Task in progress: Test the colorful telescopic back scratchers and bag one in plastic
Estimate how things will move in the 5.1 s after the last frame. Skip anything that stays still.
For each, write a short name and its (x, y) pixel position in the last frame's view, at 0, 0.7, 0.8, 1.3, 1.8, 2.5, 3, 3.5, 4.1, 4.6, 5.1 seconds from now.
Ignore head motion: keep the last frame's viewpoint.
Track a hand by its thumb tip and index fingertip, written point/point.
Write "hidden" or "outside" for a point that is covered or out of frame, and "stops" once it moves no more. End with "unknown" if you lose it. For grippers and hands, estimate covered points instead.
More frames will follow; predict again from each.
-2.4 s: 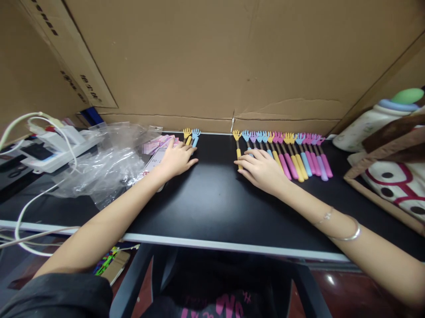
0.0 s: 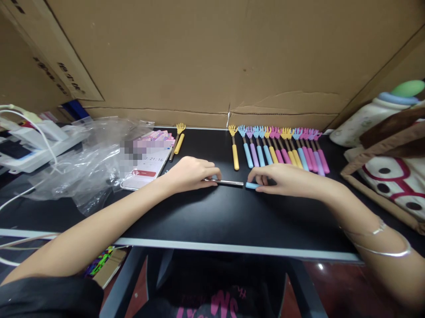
blue telescopic back scratcher: (229, 183) (230, 184) (230, 184) (229, 183) (227, 179) (225, 175) (226, 175) (225, 168) stops
left hand: (217, 182)/(216, 179) (218, 182)/(217, 180) (218, 182)/(216, 180) (217, 181)/(217, 178) (218, 178)/(218, 175) (218, 174)/(217, 172) (218, 173)/(217, 171) (215, 169)/(217, 167) stops
right hand: (257, 188)/(253, 186) (254, 187)/(248, 185) (254, 186)/(248, 184) (253, 186)/(248, 183) (253, 185)/(248, 182) (251, 179)/(245, 178) (251, 176)/(247, 175) (251, 168)/(248, 167) (249, 168)/(246, 166) stops

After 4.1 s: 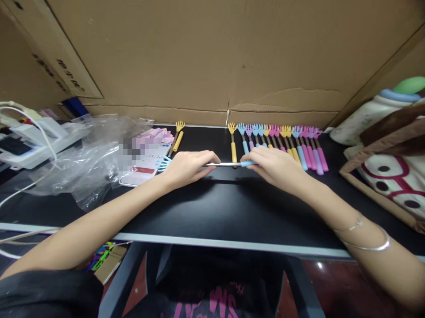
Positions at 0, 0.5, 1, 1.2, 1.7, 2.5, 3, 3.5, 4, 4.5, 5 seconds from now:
blue telescopic back scratcher: (222, 164) (224, 165) (224, 163) (224, 162) (224, 165) (225, 167) (224, 170) (226, 174) (229, 157) stops
left hand: (213, 166)/(216, 163) (213, 166)/(215, 164) (213, 165)/(216, 162) (214, 164)/(215, 161) (217, 165)/(214, 164) (218, 169)/(220, 166) (219, 170)/(221, 176) (221, 175)/(224, 174) (208, 158)/(201, 156) (206, 159)/(197, 157) (205, 157)/(198, 154)
right hand: (247, 165)/(244, 164) (245, 166)/(243, 164) (247, 164)/(244, 161) (246, 163)/(245, 162) (246, 168)/(244, 167) (243, 170)/(241, 168) (242, 171)/(240, 168) (241, 174)/(240, 173) (259, 160)/(262, 160) stops

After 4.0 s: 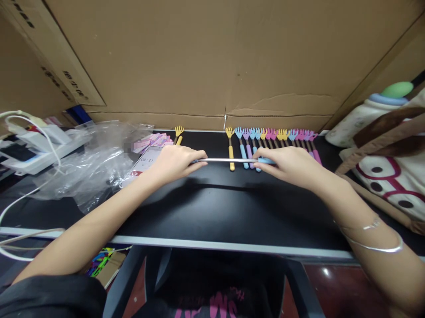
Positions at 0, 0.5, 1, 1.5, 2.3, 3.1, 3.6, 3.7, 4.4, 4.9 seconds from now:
right hand: (255, 163)/(258, 163) (252, 162)/(260, 163) (253, 161)/(259, 162) (252, 169)/(258, 170) (257, 164)/(266, 166) (257, 167)/(266, 168) (256, 165)/(265, 166) (256, 164)/(266, 166) (254, 165)/(262, 164) (251, 172)/(253, 176)

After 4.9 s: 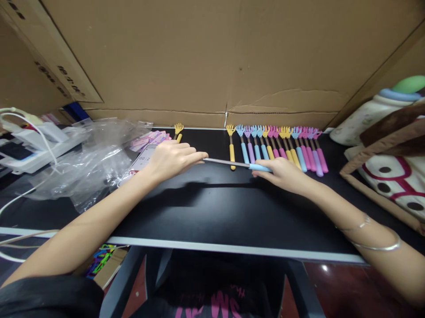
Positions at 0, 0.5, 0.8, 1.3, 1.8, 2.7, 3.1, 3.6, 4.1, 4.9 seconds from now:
left hand: (206, 160)/(203, 156) (207, 165)/(205, 163) (208, 168)/(206, 169) (207, 167)/(206, 162) (208, 164)/(208, 160) (209, 166)/(209, 162) (211, 170)/(212, 169) (211, 169)/(211, 166) (213, 168)/(212, 164) (209, 163)/(207, 160)
right hand: (253, 172)/(255, 175) (254, 167)/(262, 168) (256, 165)/(264, 168) (255, 167)/(259, 164) (253, 169)/(253, 165) (251, 169)/(255, 165) (252, 170)/(256, 165) (250, 171)/(254, 165) (247, 174)/(247, 174) (257, 168)/(258, 170)

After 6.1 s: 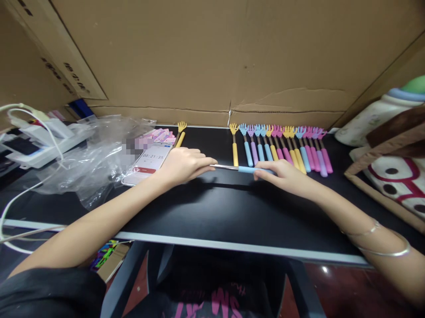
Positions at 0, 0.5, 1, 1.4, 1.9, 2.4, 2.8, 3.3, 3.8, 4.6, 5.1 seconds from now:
left hand: (216, 167)/(212, 163) (216, 172)/(216, 172) (218, 169)/(216, 165) (220, 172)/(215, 166) (221, 171)/(216, 167) (213, 163)/(212, 161) (214, 165)/(213, 160) (216, 170)/(215, 164) (217, 168)/(217, 165) (212, 164)/(207, 164) (214, 166)/(210, 166)
right hand: (253, 172)/(256, 181) (253, 172)/(258, 172) (253, 172)/(256, 176) (250, 177)/(253, 188) (251, 173)/(256, 176) (256, 167)/(259, 167) (254, 170)/(256, 176) (252, 175)/(260, 189) (252, 172)/(256, 175) (257, 167)/(259, 169) (257, 169)/(261, 175)

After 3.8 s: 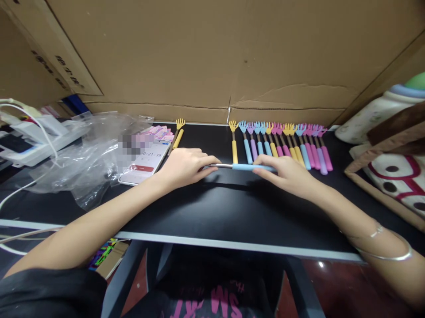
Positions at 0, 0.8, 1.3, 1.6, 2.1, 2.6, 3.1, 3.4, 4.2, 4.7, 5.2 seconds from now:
blue telescopic back scratcher: (227, 166) (228, 162) (228, 164) (228, 166) (228, 169) (229, 166) (229, 166) (230, 168) (229, 178) stops
left hand: (217, 166)/(217, 162) (211, 162)/(207, 161) (213, 164)/(209, 164) (214, 165)/(208, 164) (216, 167)/(208, 165) (214, 165)/(210, 164) (215, 165)/(212, 165) (216, 169)/(212, 168) (214, 177)/(215, 175) (215, 179)/(217, 173) (212, 174)/(213, 171)
right hand: (252, 169)/(256, 173) (257, 165)/(259, 167) (257, 167)/(261, 173) (256, 168)/(259, 178) (253, 171)/(259, 184) (254, 170)/(257, 175) (254, 170)/(258, 172) (252, 172)/(255, 173) (250, 182)/(250, 180) stops

